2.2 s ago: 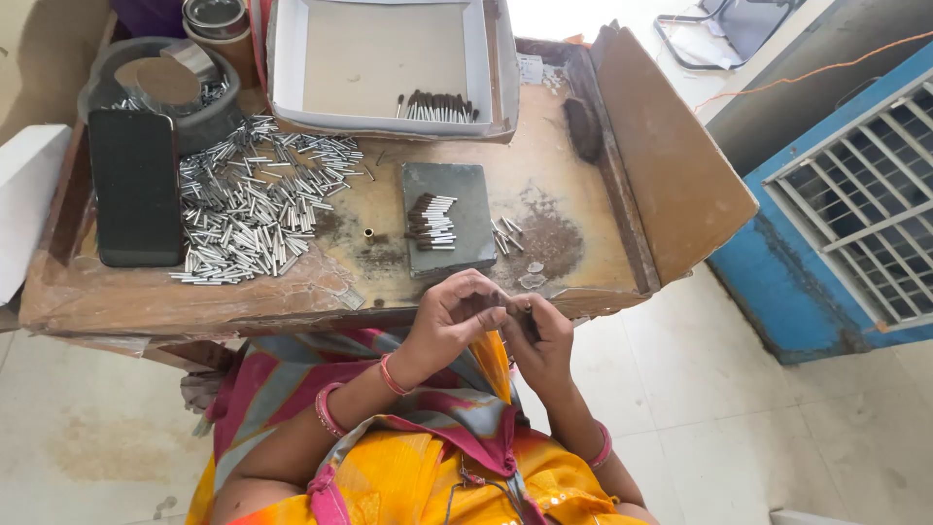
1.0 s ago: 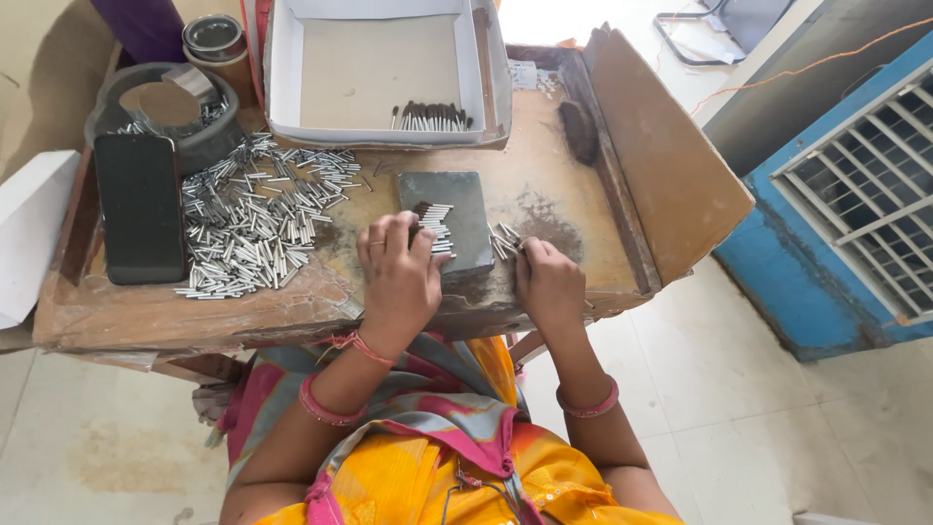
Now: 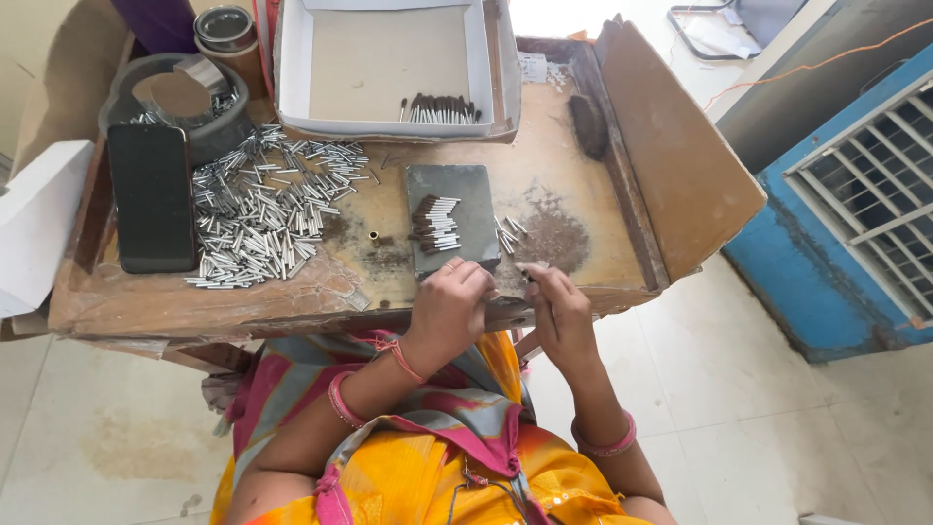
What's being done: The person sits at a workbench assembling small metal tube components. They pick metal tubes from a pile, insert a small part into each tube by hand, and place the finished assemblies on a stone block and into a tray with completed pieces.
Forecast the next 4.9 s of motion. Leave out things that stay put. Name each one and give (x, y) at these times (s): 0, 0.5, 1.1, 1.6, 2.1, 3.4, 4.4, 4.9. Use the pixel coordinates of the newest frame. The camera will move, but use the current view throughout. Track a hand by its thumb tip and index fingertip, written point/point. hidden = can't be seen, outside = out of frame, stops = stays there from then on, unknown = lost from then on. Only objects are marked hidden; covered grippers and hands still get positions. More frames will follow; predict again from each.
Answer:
bunch of dark brown bristles: (528, 277) (509, 310) (512, 308) (535, 330) (527, 332) hidden (513, 270) (573, 257)
small silver metal tube: (506, 278) (496, 295) (504, 303) (510, 307) (505, 302) (450, 256) hidden hidden
small silver metal tube: hidden hidden hidden hidden hidden (519, 225) (500, 255) (536, 303)
left hand: (485, 294)/(487, 287) (485, 284)/(485, 283) (497, 296)/(495, 292) (500, 306)/(501, 301) (502, 311)/(502, 308) (446, 265)/(443, 252) (486, 243)/(488, 245) (521, 302)/(515, 301)
right hand: (540, 289)/(527, 266) (513, 316)/(503, 289) (511, 316)/(507, 284) (514, 319)/(519, 315) (512, 318)/(509, 315) (525, 237)/(529, 229) (523, 279)/(515, 256) (577, 264)/(563, 243)

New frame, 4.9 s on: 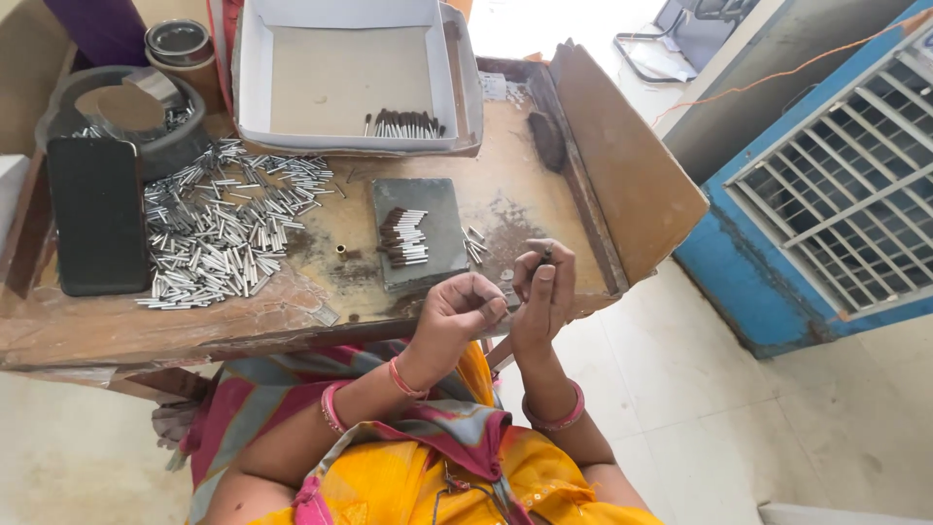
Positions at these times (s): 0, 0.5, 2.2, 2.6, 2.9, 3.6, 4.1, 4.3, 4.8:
bunch of dark brown bristles: (545, 260) (483, 296) (463, 339) (487, 325) (494, 326) (497, 297) (499, 275) (508, 293) (493, 293)
small silver metal tube: (512, 306) (472, 285) hidden (463, 302) (467, 301) (440, 274) hidden hidden hidden
small silver metal tube: hidden hidden hidden hidden hidden (486, 237) (471, 258) (474, 283) (458, 275)
left hand: (498, 305)/(492, 305) (460, 272)/(458, 269) (440, 302)/(444, 300) (460, 303)/(454, 300) (467, 304)/(458, 300) (438, 280)/(434, 270) (450, 267)/(445, 254) (471, 288)/(468, 288) (443, 268)/(443, 268)
right hand: (549, 266)/(535, 247) (488, 298)/(479, 279) (443, 342)/(444, 330) (467, 315)/(468, 306) (471, 314)/(475, 306) (488, 246)/(493, 241) (478, 264)/(484, 258) (486, 280)/(490, 268) (476, 294)/(464, 270)

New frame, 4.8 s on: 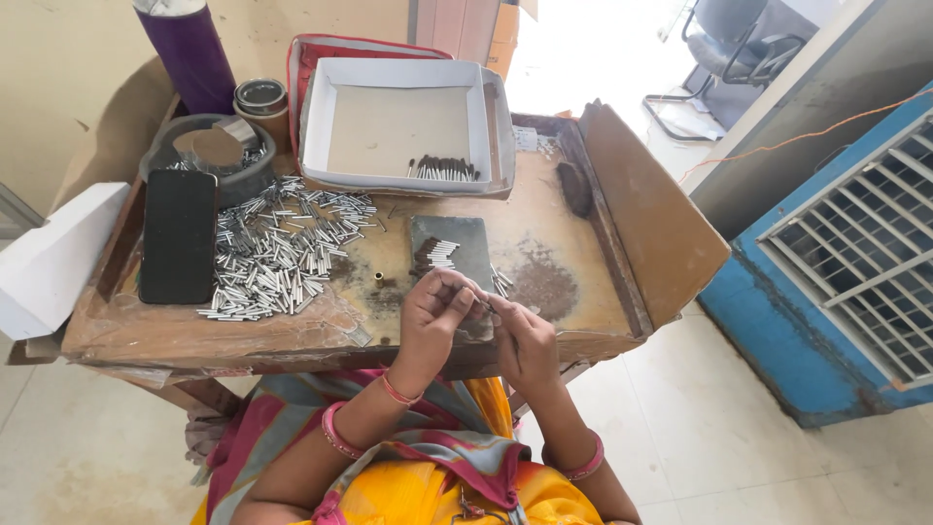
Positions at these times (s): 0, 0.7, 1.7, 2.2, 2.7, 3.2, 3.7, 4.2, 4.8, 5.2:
bunch of dark brown bristles: (515, 316) (496, 315) (520, 345) (520, 353) (517, 352) (519, 283) (517, 307) (511, 329) (493, 314) (503, 318)
small silver metal tube: (483, 298) (486, 308) (492, 324) (492, 323) (493, 331) (452, 285) hidden hidden hidden hidden
small silver metal tube: hidden hidden hidden hidden hidden (509, 268) (499, 290) (483, 289) (483, 296) (491, 303)
left hand: (469, 291)/(469, 291) (477, 299)/(477, 298) (483, 312)/(481, 312) (490, 322)/(484, 320) (490, 322)/(484, 319) (456, 289)/(452, 277) (489, 291)/(486, 284) (470, 277)/(469, 281) (471, 286)/(472, 287) (484, 304)/(483, 301)
right hand: (499, 316)/(489, 293) (497, 321)/(494, 290) (497, 333)/(503, 329) (498, 344)/(500, 338) (500, 340)/(499, 335) (514, 276)/(521, 275) (500, 297)/(507, 287) (493, 313)/(500, 281) (496, 319)/(492, 298) (499, 325)/(497, 293)

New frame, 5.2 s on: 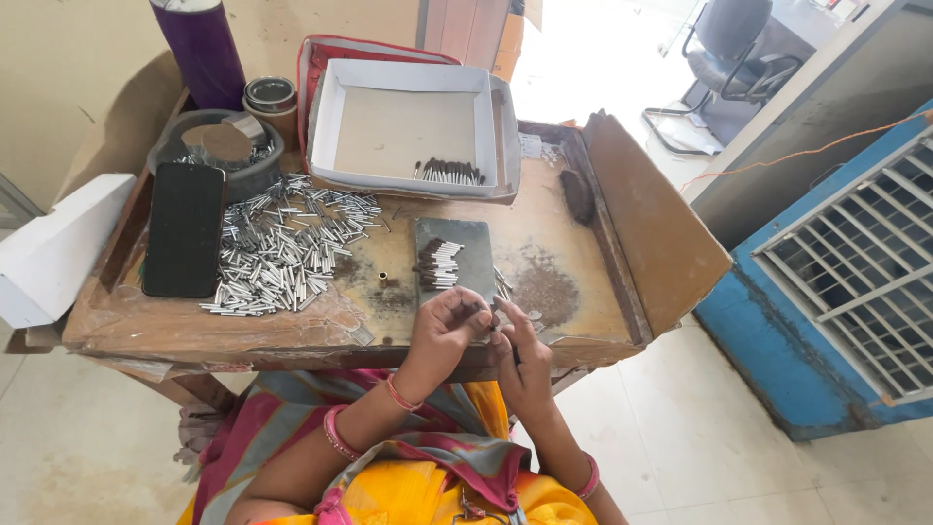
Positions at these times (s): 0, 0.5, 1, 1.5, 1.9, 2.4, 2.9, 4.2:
bunch of dark brown bristles: (503, 327) (524, 353) (521, 354) (523, 357) (532, 337) (523, 297) (545, 298) (514, 332)
small silver metal tube: (491, 312) (501, 330) (501, 330) (501, 338) (491, 327) (452, 279) hidden hidden
small silver metal tube: hidden hidden hidden hidden hidden (514, 285) (517, 284) (502, 320)
left hand: (484, 313)/(483, 309) (492, 330)/(492, 325) (494, 332)/(495, 326) (497, 332)/(491, 325) (486, 330)/(484, 322) (458, 283)/(458, 269) (514, 282)/(513, 283) (495, 306)/(493, 306)
right hand: (499, 334)/(498, 302) (501, 342)/(509, 336) (505, 341)/(505, 337) (503, 346)/(506, 342) (517, 316)/(517, 317) (515, 293)/(522, 284) (538, 296)/(542, 281) (518, 338)/(510, 314)

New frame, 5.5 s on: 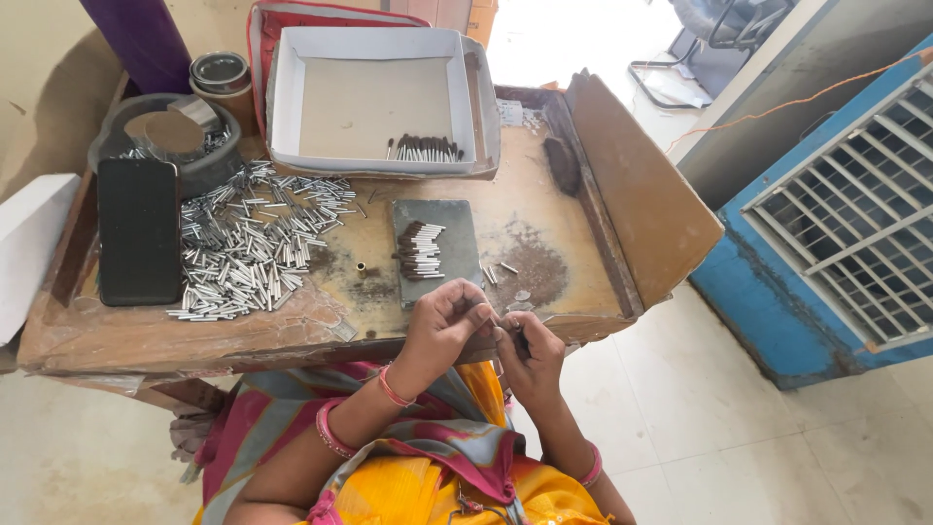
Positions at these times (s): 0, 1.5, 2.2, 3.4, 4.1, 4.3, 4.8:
bunch of dark brown bristles: (518, 340) (520, 282) (535, 282) (514, 335) (517, 339) stops
small silver metal tube: (494, 318) (446, 273) hidden hidden hidden hidden hidden
small silver metal tube: (509, 268) (509, 270) (507, 317) (491, 312) (494, 313) (487, 308) (486, 319)
left hand: (486, 310)/(485, 310) (443, 284)/(445, 273) (493, 315)/(491, 315) (485, 313)/(481, 309) (487, 316)/(488, 311) (485, 312)/(481, 308) (485, 313)/(479, 310)
right hand: (499, 329)/(504, 324) (513, 279)/(521, 274) (528, 282)/(524, 260) (495, 322)/(499, 314) (497, 323)/(495, 321) stops

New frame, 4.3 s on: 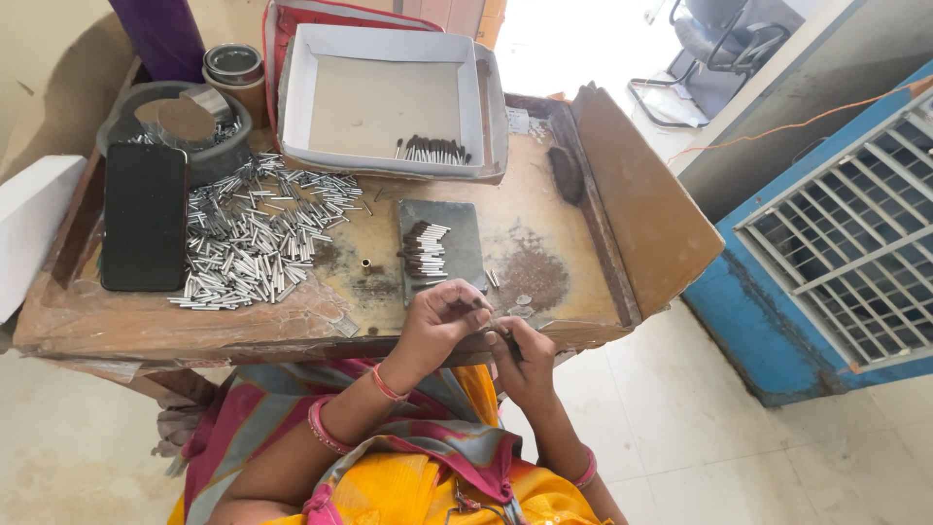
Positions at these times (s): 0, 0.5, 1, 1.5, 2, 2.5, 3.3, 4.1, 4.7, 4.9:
bunch of dark brown bristles: (512, 344) (508, 343) (500, 286) (521, 285) (499, 290) (497, 306) (518, 333) (516, 340) (511, 283) (522, 291)
small silver metal tube: (487, 309) (486, 320) (438, 277) hidden hidden hidden hidden hidden hidden hidden
small silver metal tube: (494, 277) (494, 277) (491, 270) (495, 274) (490, 281) (488, 296) (494, 311) (495, 319) hidden hidden
left hand: (485, 313)/(481, 310) (485, 314)/(479, 311) (438, 284)/(436, 271) (494, 278)/(491, 262) (481, 266)/(479, 267) (482, 289)/(480, 287) (488, 310)/(488, 306) (489, 319)/(483, 308) (431, 259)/(430, 250) (475, 294)/(479, 289)
right hand: (492, 334)/(495, 325) (493, 329)/(494, 323) (492, 284)/(504, 280) (501, 278)/(508, 270) (501, 294)/(496, 271) (498, 313)/(490, 293) (495, 321)/(500, 319) (501, 326)/(500, 321) (507, 285)/(512, 277) (509, 294)/(516, 285)

